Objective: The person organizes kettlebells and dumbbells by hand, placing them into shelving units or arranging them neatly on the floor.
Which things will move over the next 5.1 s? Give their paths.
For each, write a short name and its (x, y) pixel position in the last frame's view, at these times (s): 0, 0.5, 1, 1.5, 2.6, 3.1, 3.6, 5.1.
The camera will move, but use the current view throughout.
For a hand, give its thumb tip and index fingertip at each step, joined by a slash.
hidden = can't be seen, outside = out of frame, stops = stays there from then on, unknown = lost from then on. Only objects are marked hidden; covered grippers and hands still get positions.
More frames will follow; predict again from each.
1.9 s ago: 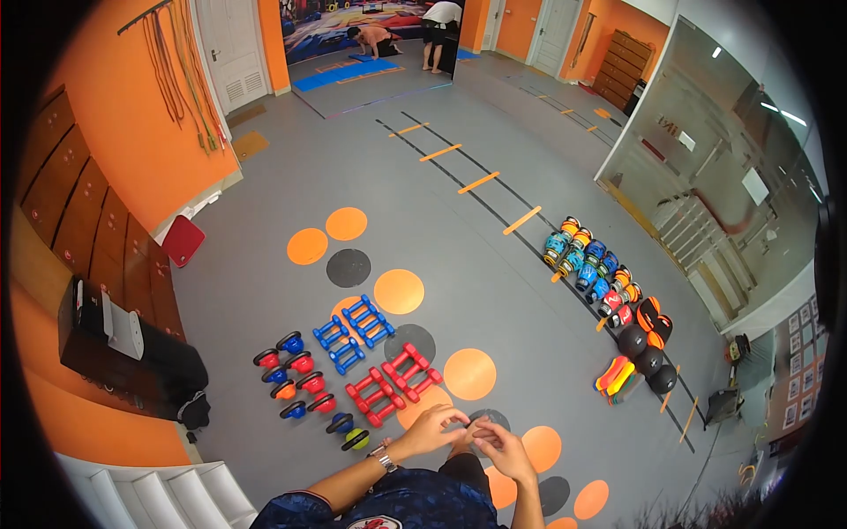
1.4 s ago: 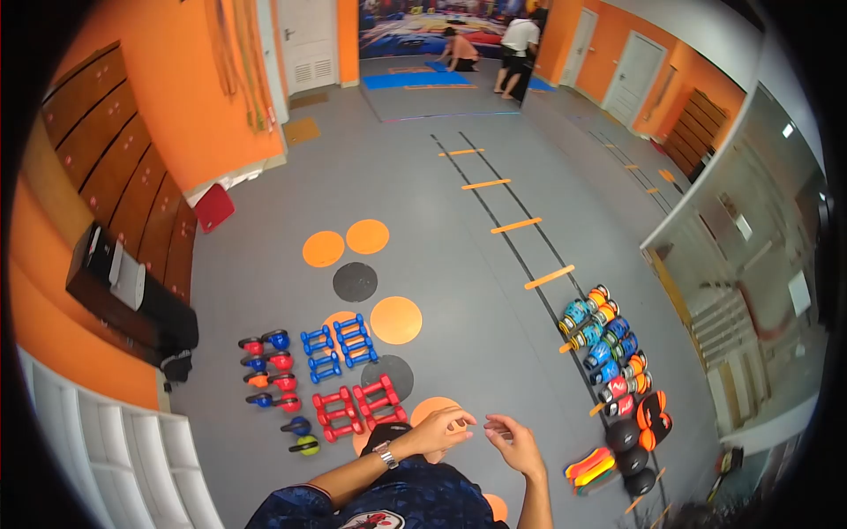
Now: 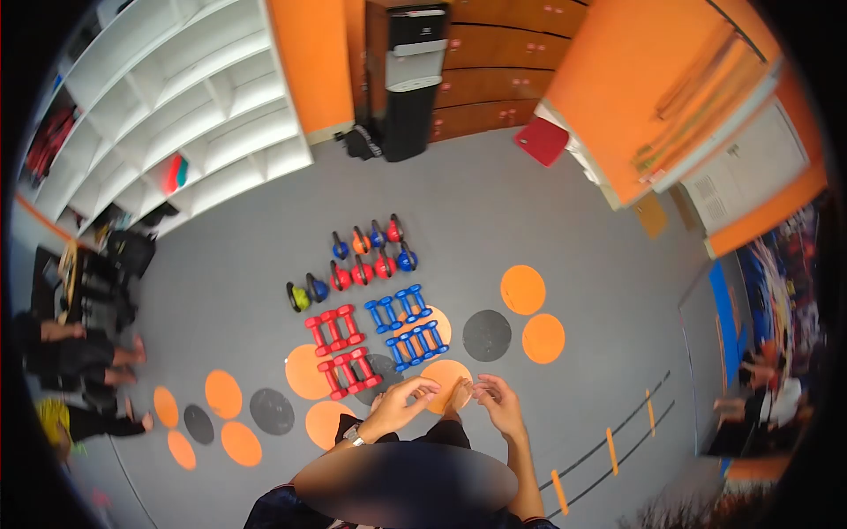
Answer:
blue 2 kg dumbbell: (435, 336) (435, 336) (435, 336) (435, 335) (469, 374) (448, 415) (395, 491) (79, 394)
left hand: (430, 398)/(436, 388) (453, 374)/(445, 359) (440, 346)/(432, 338) (440, 334)/(433, 331) (461, 358)/(449, 352) (422, 424)/(409, 409) (373, 509)/(357, 495) (85, 403)/(63, 385)
right hand: (479, 393)/(480, 377) (494, 341)/(493, 326) (458, 350)/(463, 338) (434, 342)/(437, 335) (472, 388)/(469, 368) (488, 410)/(470, 390) (427, 493)/(412, 448) (89, 396)/(77, 343)

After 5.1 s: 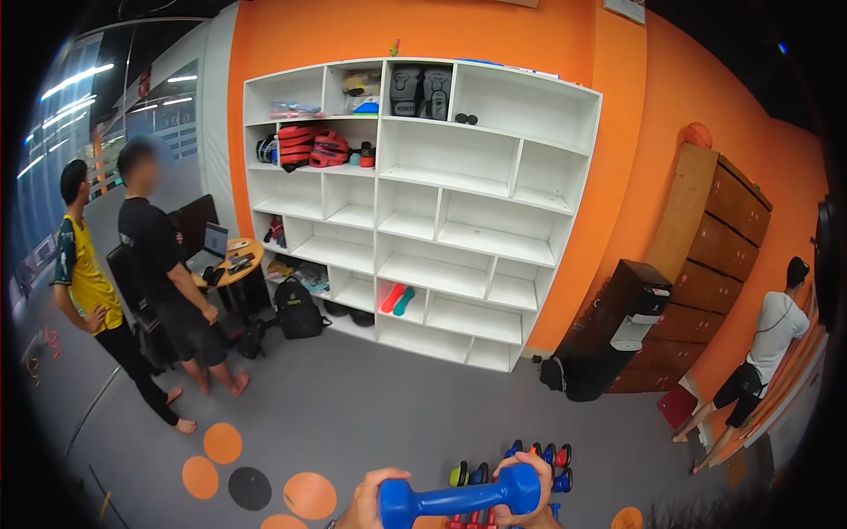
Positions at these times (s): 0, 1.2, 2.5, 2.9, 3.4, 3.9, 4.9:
blue 2 kg dumbbell: (459, 500) (472, 240) (468, 168) (478, 144) (495, 118) (491, 115) (498, 118)
left hand: (418, 504)/(402, 471) (451, 235)/(447, 219) (455, 172)/(452, 163) (474, 158)/(462, 136) (497, 126)/(490, 110) (499, 124)/(487, 108) (500, 125)/(496, 113)
right hand: (487, 507)/(521, 454) (506, 248)/(503, 251) (480, 171)/(486, 160) (490, 148)/(494, 131) (491, 124)/(492, 116) (492, 127)/(494, 121) (500, 113)/(499, 113)

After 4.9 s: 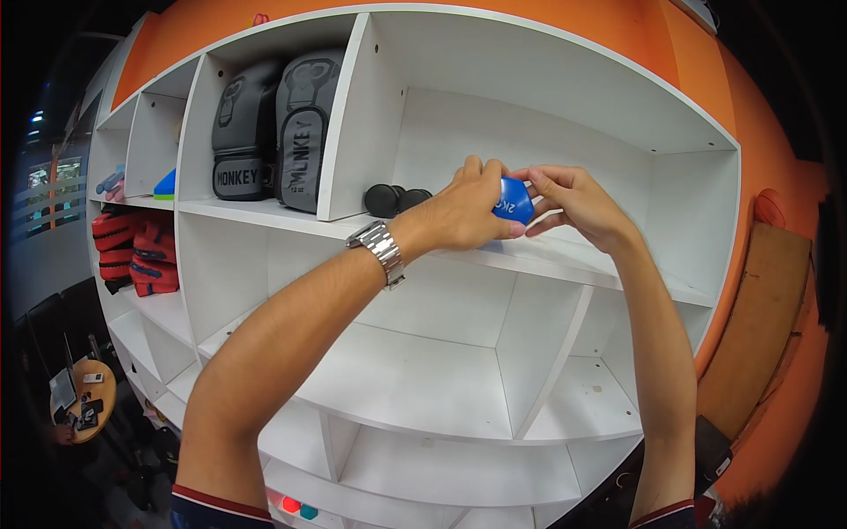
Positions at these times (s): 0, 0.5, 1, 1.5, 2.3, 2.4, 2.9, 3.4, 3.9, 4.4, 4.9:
blue 2 kg dumbbell: (510, 204) (497, 215) (486, 209) (469, 204) (468, 209) (469, 208) (469, 207) (470, 210) (475, 208) hidden hidden
left hand: (522, 232)/(502, 183) (509, 259)/(491, 204) (488, 241)/(470, 198) (464, 232)/(452, 192) (460, 231)/(453, 196) (458, 229)/(455, 195) (451, 226)/(463, 186) (463, 229)/(467, 182) (477, 221)/(478, 189) (503, 214)/(498, 189) outside
right hand: (524, 183)/(513, 184) (495, 229)/(506, 212) (481, 220)/(488, 211) (459, 211)/(467, 206) (463, 220)/(469, 197) (464, 221)/(469, 197) (463, 233)/(476, 190) (473, 225)/(503, 184) (516, 247)/(520, 233) (517, 462)/(532, 420) unknown

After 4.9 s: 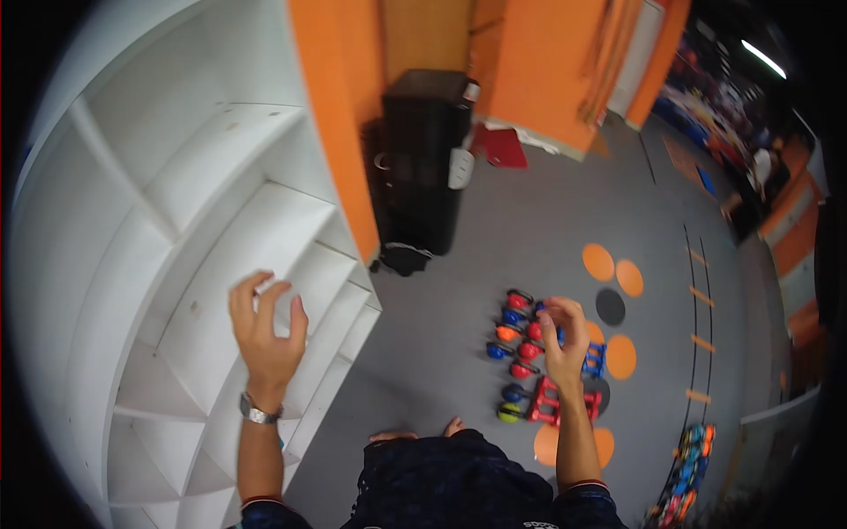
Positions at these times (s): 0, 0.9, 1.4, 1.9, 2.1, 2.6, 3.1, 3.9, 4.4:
left hand: (292, 303)/(286, 289) (489, 366)/(488, 365) (542, 418)/(544, 410) (608, 474)/(613, 466) (624, 476)/(628, 468) (664, 455)/(666, 449) (692, 431)/(692, 426) (698, 406)/(695, 403) (693, 370)/(690, 367)
right hand: (544, 320)/(549, 305) (551, 444)/(564, 437) (562, 482)/(577, 479) outside outside (666, 499)/(672, 497) (697, 462)/(702, 457) (725, 405)/(725, 398) (718, 361)/(715, 355)

